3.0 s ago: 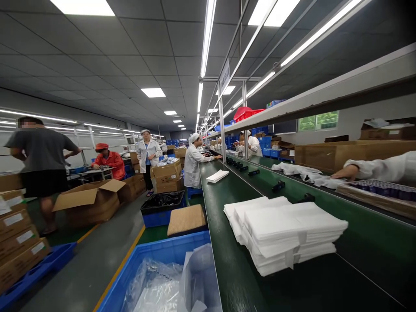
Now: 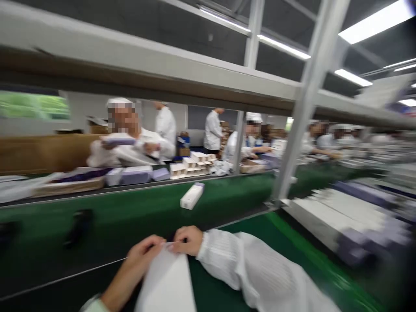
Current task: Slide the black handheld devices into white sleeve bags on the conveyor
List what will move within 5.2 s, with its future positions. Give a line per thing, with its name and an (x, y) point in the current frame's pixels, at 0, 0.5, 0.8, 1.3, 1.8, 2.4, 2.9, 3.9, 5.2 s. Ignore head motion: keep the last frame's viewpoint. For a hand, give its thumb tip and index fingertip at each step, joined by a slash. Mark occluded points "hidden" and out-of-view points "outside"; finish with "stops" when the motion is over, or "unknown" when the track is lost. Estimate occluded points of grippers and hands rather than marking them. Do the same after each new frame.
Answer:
black handheld device: (78, 227) (78, 227) (78, 227) (156, 202) (172, 205) hidden hidden hidden hidden
white sleeve bag: (168, 282) (160, 275) (156, 272) (142, 286) (164, 271) (158, 234) (185, 214) (206, 197) (206, 197)
black handheld device: hidden hidden hidden hidden outside outside outside hidden (6, 213)
right hand: (165, 251)/(175, 254) (174, 219)/(174, 216) (127, 211)/(136, 205) (149, 191)/(157, 184) (165, 208)/(166, 205) (166, 225)/(161, 217) unknown

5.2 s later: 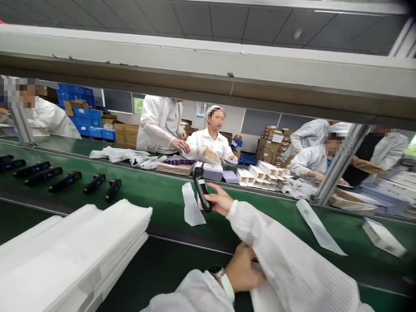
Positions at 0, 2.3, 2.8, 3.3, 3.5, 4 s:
white sleeve bag: hidden (281, 224) (308, 224) stops
black handheld device: (113, 189) (113, 189) (160, 198) (219, 187) (304, 217) (307, 235)
right hand: (202, 195)/(206, 184) (275, 201)/(281, 195) (154, 213)/(158, 205) (218, 192)/(221, 177) (284, 215)/(283, 190) (273, 217)/(269, 204)

